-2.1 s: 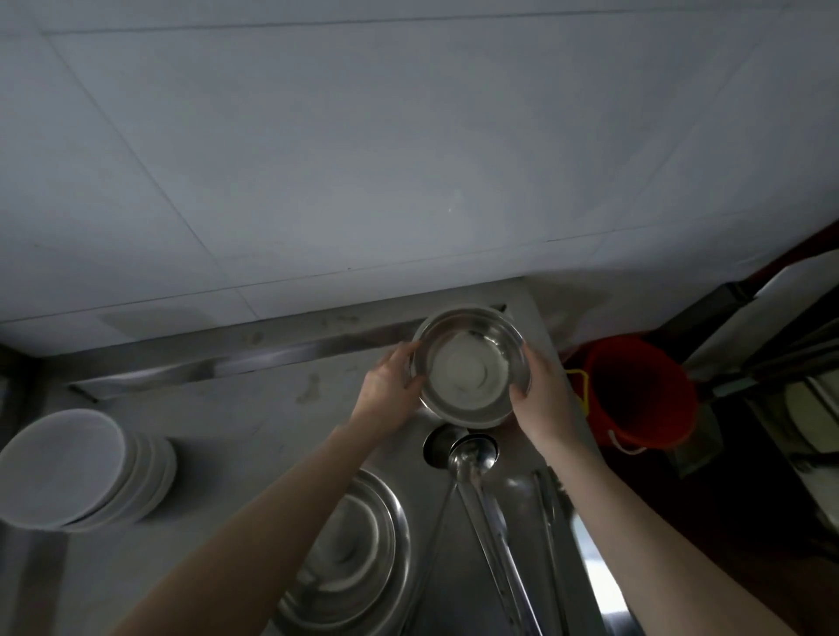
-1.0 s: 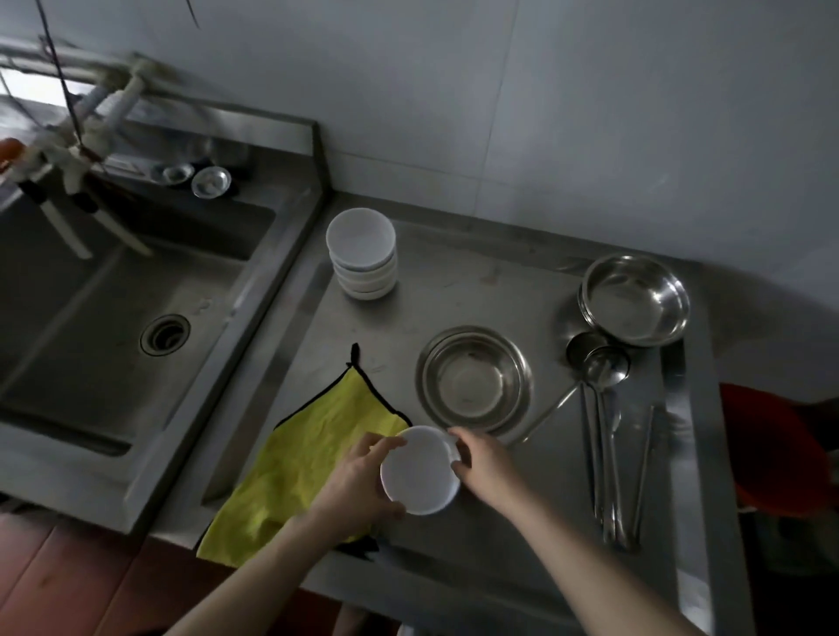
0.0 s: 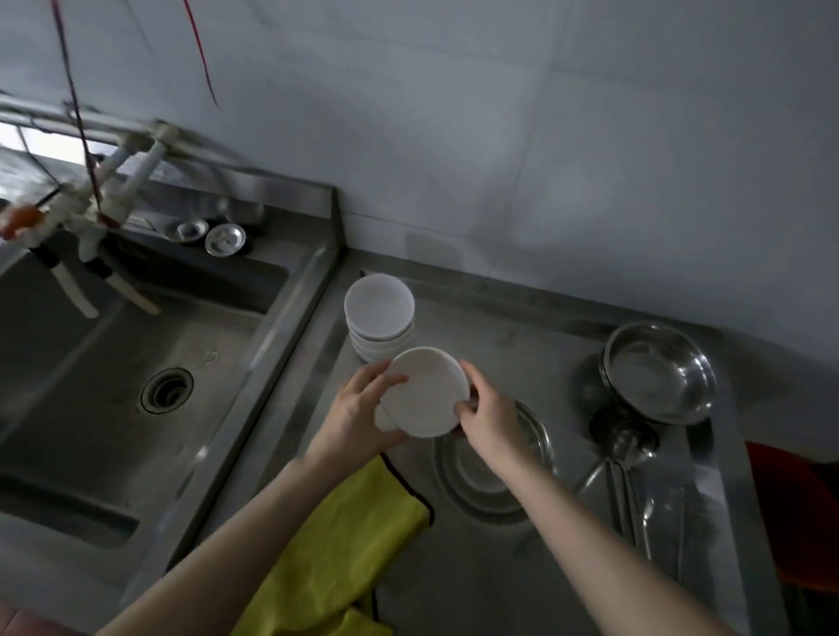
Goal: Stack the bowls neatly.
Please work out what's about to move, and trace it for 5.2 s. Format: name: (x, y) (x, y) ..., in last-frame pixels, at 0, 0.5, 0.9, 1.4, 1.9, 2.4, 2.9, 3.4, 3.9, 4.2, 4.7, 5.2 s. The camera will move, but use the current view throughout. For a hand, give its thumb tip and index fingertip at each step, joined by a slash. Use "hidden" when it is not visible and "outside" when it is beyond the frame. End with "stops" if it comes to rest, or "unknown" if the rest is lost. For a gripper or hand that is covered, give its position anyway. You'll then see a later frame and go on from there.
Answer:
white bowl: (425, 391) (377, 290) (377, 291) (378, 295) (397, 302) (479, 317) (507, 313) (508, 319) (591, 316) (677, 349) (665, 368) (679, 358)
stack of white bowls: (380, 315) (380, 315) (380, 315) (376, 324) (394, 330) (470, 343) (495, 343) stops
left hand: (409, 436)/(402, 379) (368, 330)/(358, 278) (369, 331)/(356, 279) (376, 336)/(351, 272) (399, 344)/(377, 280) (480, 358)/(457, 293) (512, 350)/(488, 276) (504, 356)/(489, 294) (580, 355)/(573, 277) (679, 392)/(652, 309) (663, 400)/(643, 328) (629, 361)/(629, 320)
right hand: (458, 400)/(459, 360) (408, 297)/(406, 273) (406, 295)/(404, 272) (395, 303)/(411, 285) (412, 309)/(425, 290) (493, 328)/(509, 314) (520, 321)/(536, 306) (516, 326)/(548, 299) (611, 328)/(633, 303) (700, 359)/(719, 331) (677, 377)/(718, 354) (669, 361)/(687, 337)

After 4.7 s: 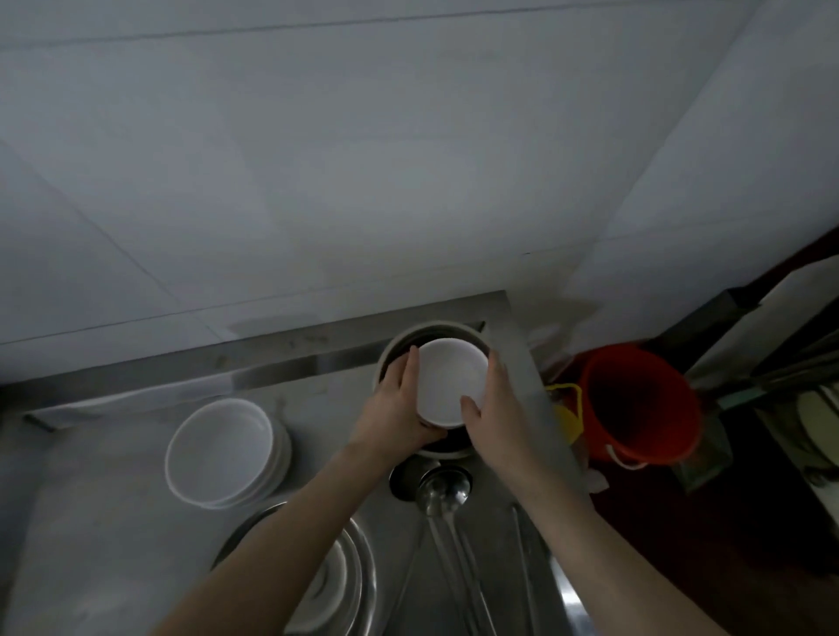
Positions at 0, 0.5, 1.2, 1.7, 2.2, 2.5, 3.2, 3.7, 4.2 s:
white bowl: (450, 382) (442, 384) (426, 394) stops
stack of white bowls: (225, 454) (225, 454) (219, 452) (234, 430) (410, 382) (448, 371) (444, 369) (441, 388) (441, 388)
white bowl: hidden hidden hidden (223, 472) (223, 472) (223, 472) (223, 472) (226, 459) (234, 450)
left hand: (456, 429)/(410, 345) (385, 418)/(368, 363) (205, 512)/(185, 413) (221, 494)/(181, 387) (399, 466)/(359, 341) (440, 434)/(411, 324) (363, 426)/(349, 364) (236, 508)/(209, 433) (237, 496)/(215, 416)
right hand: (460, 393)/(493, 344) (425, 403)/(436, 360) (204, 515)/(239, 400) (223, 490)/(249, 377) (404, 451)/(444, 337) (448, 432)/(481, 328) (415, 432)/(429, 353) (260, 497)/(269, 423) (246, 490)/(259, 413)

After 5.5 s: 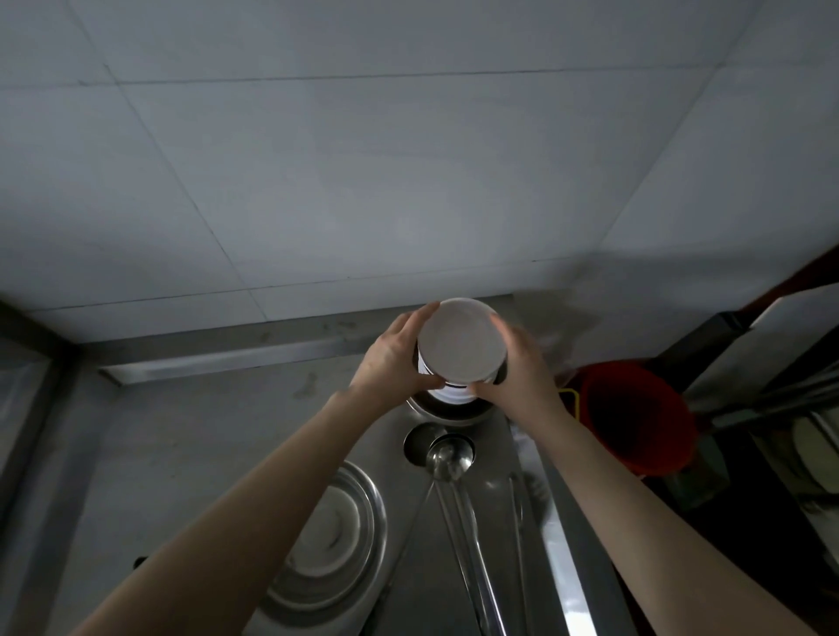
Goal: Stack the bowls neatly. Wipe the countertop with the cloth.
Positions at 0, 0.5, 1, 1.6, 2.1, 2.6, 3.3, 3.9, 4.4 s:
yellow cloth with black trim: (132, 627) (132, 627) (132, 627) outside outside outside outside (184, 553) outside
left hand: (442, 382)/(435, 301) (385, 423)/(369, 360) outside/(171, 604) outside outside outside outside outside/(24, 597) outside/(24, 593)
right hand: (467, 385)/(493, 313) (455, 412)/(470, 349) (310, 609)/(306, 553) outside outside outside outside (107, 615)/(103, 568) outside

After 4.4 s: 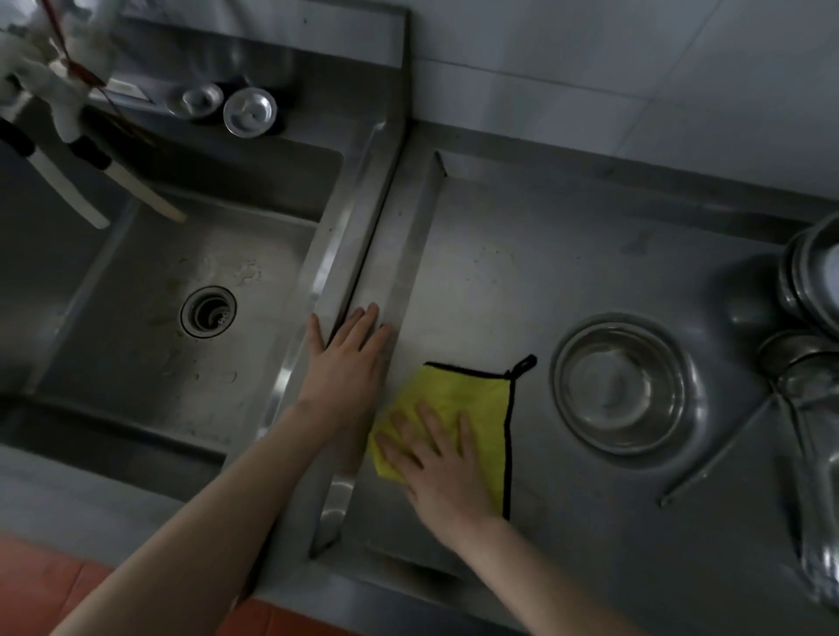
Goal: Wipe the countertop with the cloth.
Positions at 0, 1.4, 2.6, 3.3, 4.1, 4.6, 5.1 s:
yellow cloth with black trim: (448, 430) (436, 591) (503, 401) (575, 221) (490, 295) (488, 208) (553, 286)
left hand: (379, 355)/(381, 329) (355, 517)/(371, 477) (411, 363)/(418, 324) (435, 277)/(437, 246) (415, 287)/(410, 271) (408, 268)/(410, 243) (471, 294)/(474, 267)
right hand: (402, 487)/(382, 436) (380, 589)/(380, 543) (447, 412)/(443, 369) (515, 225)/(522, 199) (440, 333)/(434, 293) (434, 220)/(440, 189) (489, 318)/(490, 280)

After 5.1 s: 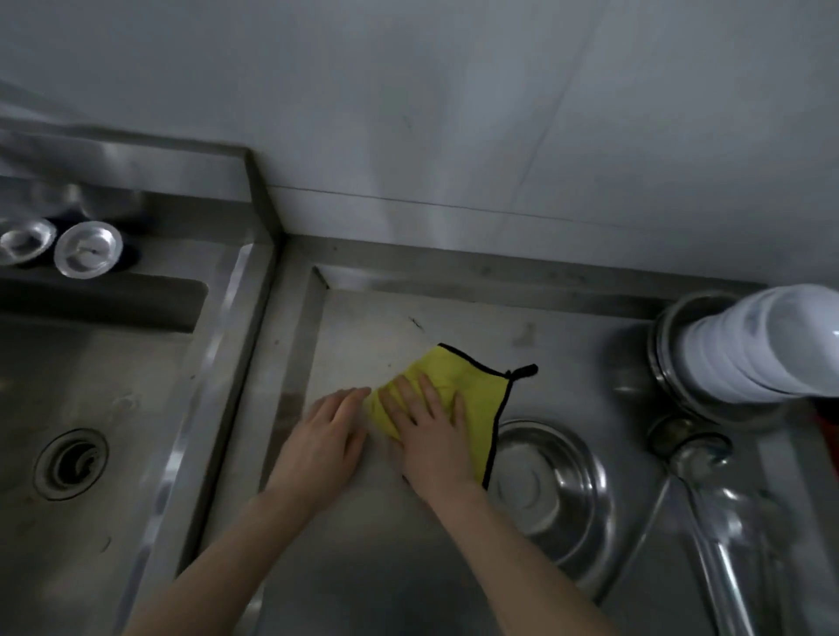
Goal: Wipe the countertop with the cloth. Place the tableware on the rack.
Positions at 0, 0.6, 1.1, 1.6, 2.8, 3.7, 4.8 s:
yellow cloth with black trim: (444, 408) (579, 350) (550, 395) (575, 322) (375, 578) outside outside
bunch of steel ladles and utensils: (714, 531) (714, 531) (714, 531) (714, 531) (714, 531) (714, 531) (668, 511)
left hand: (361, 428)/(363, 393) (436, 399)/(432, 373) (438, 403)/(429, 387) (437, 391)/(433, 373) (300, 628)/(311, 586) outside (701, 580)/(685, 529)
right hand: (390, 440)/(387, 396) (524, 335)/(540, 307) (496, 412)/(506, 370) (533, 304)/(555, 284) outside/(294, 588) outside (715, 589)/(758, 549)

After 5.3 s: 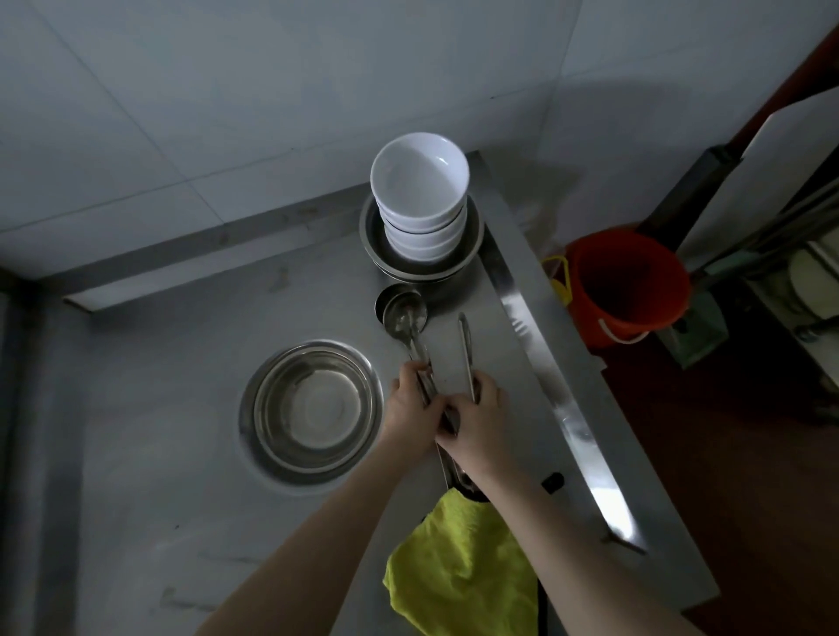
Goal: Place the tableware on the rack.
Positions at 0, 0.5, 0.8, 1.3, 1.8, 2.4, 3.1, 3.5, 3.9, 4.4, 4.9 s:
yellow cloth with black trim: (461, 568) (461, 568) (461, 568) (461, 568) (461, 568) (461, 568) (481, 533) (547, 442) (485, 324) (481, 393) (548, 356)
bunch of steel ladles and utensils: (433, 387) (425, 387) (388, 396) (219, 446) (164, 493) (167, 499) (150, 494) stops
left hand: (440, 396)/(426, 367) (421, 409)/(424, 379) (380, 411)/(383, 385) (178, 475)/(169, 454) (99, 544)/(99, 513) (94, 544)/(94, 512) (368, 553)/(387, 499) (424, 477)/(439, 435) (396, 424)/(402, 396) (380, 385)/(389, 369) (447, 398)/(459, 370)
right hand: (433, 426)/(445, 410) (421, 418)/(431, 406) (375, 422)/(392, 409) (180, 493)/(194, 467) (104, 561)/(123, 526) (161, 563)/(185, 518) (410, 571)/(453, 516) (487, 461)/(524, 418) (433, 338)/(460, 305) (429, 431)/(441, 385) (507, 383)/(512, 341)

